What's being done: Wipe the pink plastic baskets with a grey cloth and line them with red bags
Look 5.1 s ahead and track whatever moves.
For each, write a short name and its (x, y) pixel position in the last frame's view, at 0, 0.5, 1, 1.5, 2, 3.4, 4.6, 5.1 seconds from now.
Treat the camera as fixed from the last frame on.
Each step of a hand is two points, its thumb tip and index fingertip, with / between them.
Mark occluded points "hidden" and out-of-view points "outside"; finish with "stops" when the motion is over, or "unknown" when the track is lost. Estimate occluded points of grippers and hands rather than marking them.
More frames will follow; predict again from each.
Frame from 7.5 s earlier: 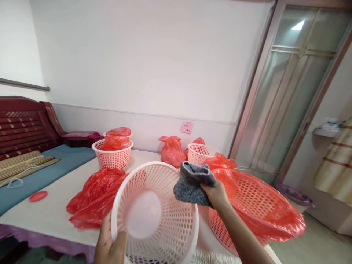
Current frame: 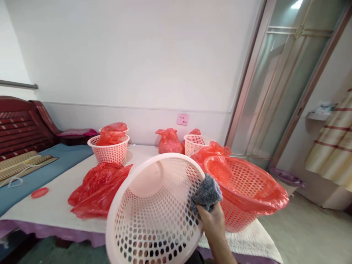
pale pink perforated plastic basket: (156, 208) (156, 216) (148, 196) (153, 166) (155, 176) (167, 173) (160, 168) (157, 171)
grey cloth: (207, 193) (189, 181) (197, 191) (188, 169) (189, 177) (197, 178) hidden (186, 188)
right hand: (199, 199)/(203, 191) (193, 196)/(191, 180) (186, 198)/(189, 191) (177, 174)/(179, 173) (179, 182)/(182, 178) (184, 183)/(187, 183) unknown

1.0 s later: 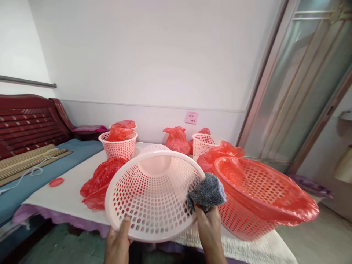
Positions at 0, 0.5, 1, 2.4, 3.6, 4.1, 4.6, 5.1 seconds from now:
pale pink perforated plastic basket: (156, 194) (161, 163) (163, 174) (175, 172) (167, 167) (165, 169) (175, 165) (168, 166)
grey cloth: (208, 192) (197, 169) (198, 177) (207, 179) hidden (195, 189) (184, 194) (171, 199)
left hand: (129, 213)/(125, 207) (151, 182)/(148, 178) (148, 185)/(148, 184) (155, 189)/(152, 188) (161, 188)/(155, 181) (150, 185)/(150, 183) (164, 190)/(158, 182) (160, 189)/(156, 183)
right hand: (196, 199)/(199, 192) (186, 173)/(187, 172) (187, 181)/(191, 178) (193, 184)/(195, 183) unknown

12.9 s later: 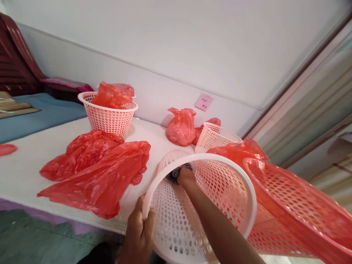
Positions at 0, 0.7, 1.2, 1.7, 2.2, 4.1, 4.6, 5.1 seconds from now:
pale pink perforated plastic basket: hidden (185, 194) (186, 196) (190, 199) (190, 199) (195, 203) (190, 199) (187, 192)
grey cloth: (176, 174) (157, 184) (167, 191) (176, 196) (181, 194) hidden (160, 190) (162, 227)
right hand: (174, 176)/(175, 170) (155, 184)/(155, 178) (167, 186)/(160, 183) (193, 181)/(181, 178) (191, 180)/(185, 176) unknown

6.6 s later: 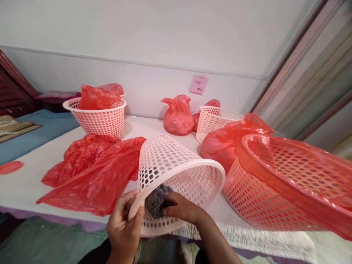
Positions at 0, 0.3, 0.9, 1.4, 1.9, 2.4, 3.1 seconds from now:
pale pink perforated plastic basket: (175, 183) (175, 183) (173, 181) (173, 182) (172, 180) (180, 183) (182, 176)
grey cloth: (157, 199) (158, 203) (159, 193) (152, 194) (147, 194) (148, 205) (156, 196)
left hand: (141, 201)/(136, 193) (142, 200)/(138, 193) (138, 201)/(133, 193) (140, 198)/(134, 194) (138, 198)/(131, 193) (142, 173)/(140, 171) (153, 160)/(153, 158)
right hand: (162, 211)/(154, 207) (165, 176)/(154, 182) (155, 185)/(153, 180) unknown

